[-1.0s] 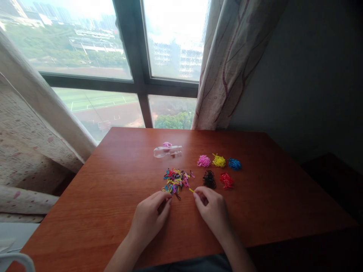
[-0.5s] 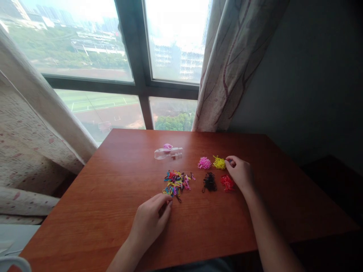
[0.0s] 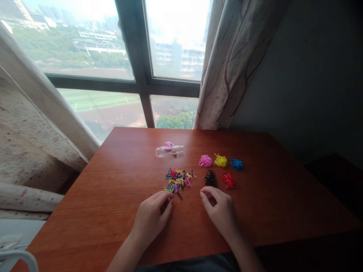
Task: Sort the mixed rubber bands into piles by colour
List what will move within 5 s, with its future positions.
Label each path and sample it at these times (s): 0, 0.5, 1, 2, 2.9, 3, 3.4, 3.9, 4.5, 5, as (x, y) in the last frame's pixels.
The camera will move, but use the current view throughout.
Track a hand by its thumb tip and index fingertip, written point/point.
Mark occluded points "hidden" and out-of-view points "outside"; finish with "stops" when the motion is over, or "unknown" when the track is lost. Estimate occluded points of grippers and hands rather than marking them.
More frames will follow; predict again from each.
yellow rubber band: hidden hidden hidden hidden hidden hidden hidden (181, 191) (180, 191) (222, 164)
left hand: (170, 201)/(174, 201) (168, 198)/(170, 198) (170, 200)/(172, 200) (175, 200)/(179, 197) (212, 177)/(214, 180) (211, 175)/(213, 179) (180, 182)/(182, 183) (168, 198)/(172, 198) (169, 200)/(172, 200) (169, 200)/(172, 201)
right hand: (204, 194)/(201, 196) (197, 201)/(194, 204) (198, 201)/(193, 204) (191, 198)/(187, 201) (192, 207)/(189, 209) (192, 206)/(188, 208) (190, 206)/(187, 209) (186, 198)/(184, 201) (187, 195)/(184, 198) (225, 167)/(224, 169)

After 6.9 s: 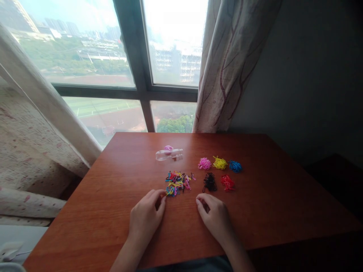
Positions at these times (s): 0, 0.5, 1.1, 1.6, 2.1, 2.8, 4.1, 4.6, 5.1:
yellow rubber band: hidden (169, 195) (168, 196) (173, 198) (167, 196) (184, 197) (185, 200) (185, 200) hidden
yellow rubber band: hidden (168, 196) (167, 197) (173, 199) (167, 199) (185, 199) stops
left hand: (163, 198)/(165, 196) (163, 198)/(165, 198) (163, 198)/(164, 199) (169, 202)/(170, 203) (162, 202)/(162, 204) (178, 200)/(179, 203) (168, 197)/(167, 198) (169, 195)/(170, 196) (200, 179)/(202, 181)

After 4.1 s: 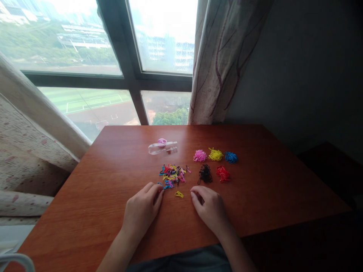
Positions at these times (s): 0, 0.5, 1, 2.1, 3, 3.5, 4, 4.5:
yellow rubber band: (180, 193) (180, 193) hidden (193, 180) hidden hidden hidden hidden
yellow rubber band: (179, 196) (179, 196) (179, 196) (179, 196) (179, 196) (181, 193) (211, 163) (212, 150)
left hand: (161, 191)/(161, 192) (163, 189)/(164, 190) (195, 172)/(197, 174) (172, 196)/(174, 198) (171, 196)/(174, 197) (174, 193)/(175, 197) (206, 163)/(204, 161) (209, 156)/(208, 154)
right hand: (195, 194)/(191, 196) (195, 193)/(191, 195) (195, 193)/(191, 196) (197, 183)/(195, 185) (210, 180)/(207, 182) (202, 191)/(199, 193) stops

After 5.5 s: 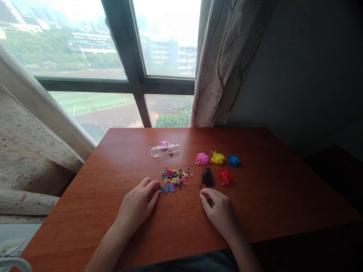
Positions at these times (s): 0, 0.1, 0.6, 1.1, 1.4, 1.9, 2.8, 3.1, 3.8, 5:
blue rubber band: (167, 191) (167, 191) (175, 197) (175, 196) (176, 197) (181, 199) (190, 194) (227, 165) hidden hidden
pink rubber band: (172, 188) (172, 188) (172, 188) (172, 188) (172, 188) (172, 188) (172, 188) (172, 188) (172, 188) (200, 157)
left hand: (158, 190)/(160, 190) (160, 191)/(160, 193) (166, 195)/(168, 196) (168, 195)/(171, 197) (170, 198)/(174, 200) (172, 202)/(176, 202) (168, 196)/(171, 197) (166, 195)/(168, 194) (165, 194)/(168, 193) (198, 160)/(198, 161)
right hand: (204, 196)/(200, 198) (204, 195)/(200, 198) (204, 195)/(200, 197) (204, 196)/(200, 197) (196, 198)/(192, 200) (190, 200)/(186, 195) (197, 196)/(194, 198) (231, 169)/(230, 170) (217, 178)/(214, 177) (200, 195)/(195, 196)

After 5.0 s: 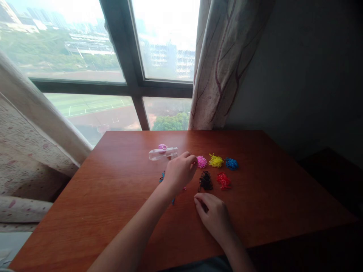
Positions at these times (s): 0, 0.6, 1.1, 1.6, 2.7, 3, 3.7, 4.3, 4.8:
blue rubber band: (173, 200) (173, 200) (173, 200) (172, 200) (180, 201) (198, 196) (234, 164) hidden hidden
blue rubber band: hidden hidden (170, 197) (170, 197) (171, 200) (180, 200) stops
left hand: (196, 163)/(196, 165) (181, 171)/(183, 169) (159, 197)/(163, 197) (163, 199)/(166, 199) (167, 204)/(169, 204) (167, 202)/(169, 205) (163, 198)/(165, 198) (165, 191)/(167, 189) (163, 194)/(165, 192)
right hand: (199, 199)/(193, 200) (198, 199)/(194, 200) (189, 204)/(186, 207) (177, 203)/(175, 207) (185, 206)/(183, 209) (201, 199)/(200, 204) (237, 165)/(237, 167) stops

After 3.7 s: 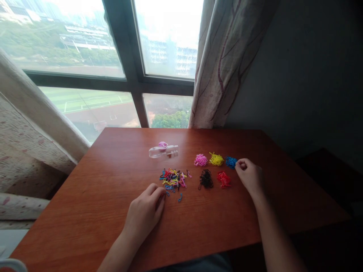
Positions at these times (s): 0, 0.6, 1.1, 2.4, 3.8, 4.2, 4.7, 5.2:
pink rubber band: hidden hidden hidden (169, 184) (202, 157) hidden hidden hidden
left hand: (163, 196)/(165, 196) (165, 188)/(167, 187) (163, 192)/(166, 190) (169, 189)/(171, 186) (200, 158)/(201, 157) (188, 163)/(189, 164) (167, 194)/(170, 195) (168, 194)/(171, 194)
right hand: (237, 163)/(237, 166) (238, 164)/(237, 166) (239, 163)/(237, 164) (195, 196)/(192, 201) (195, 196)/(190, 200) (195, 197)/(191, 200) (192, 194)/(190, 199) (187, 196)/(180, 194)

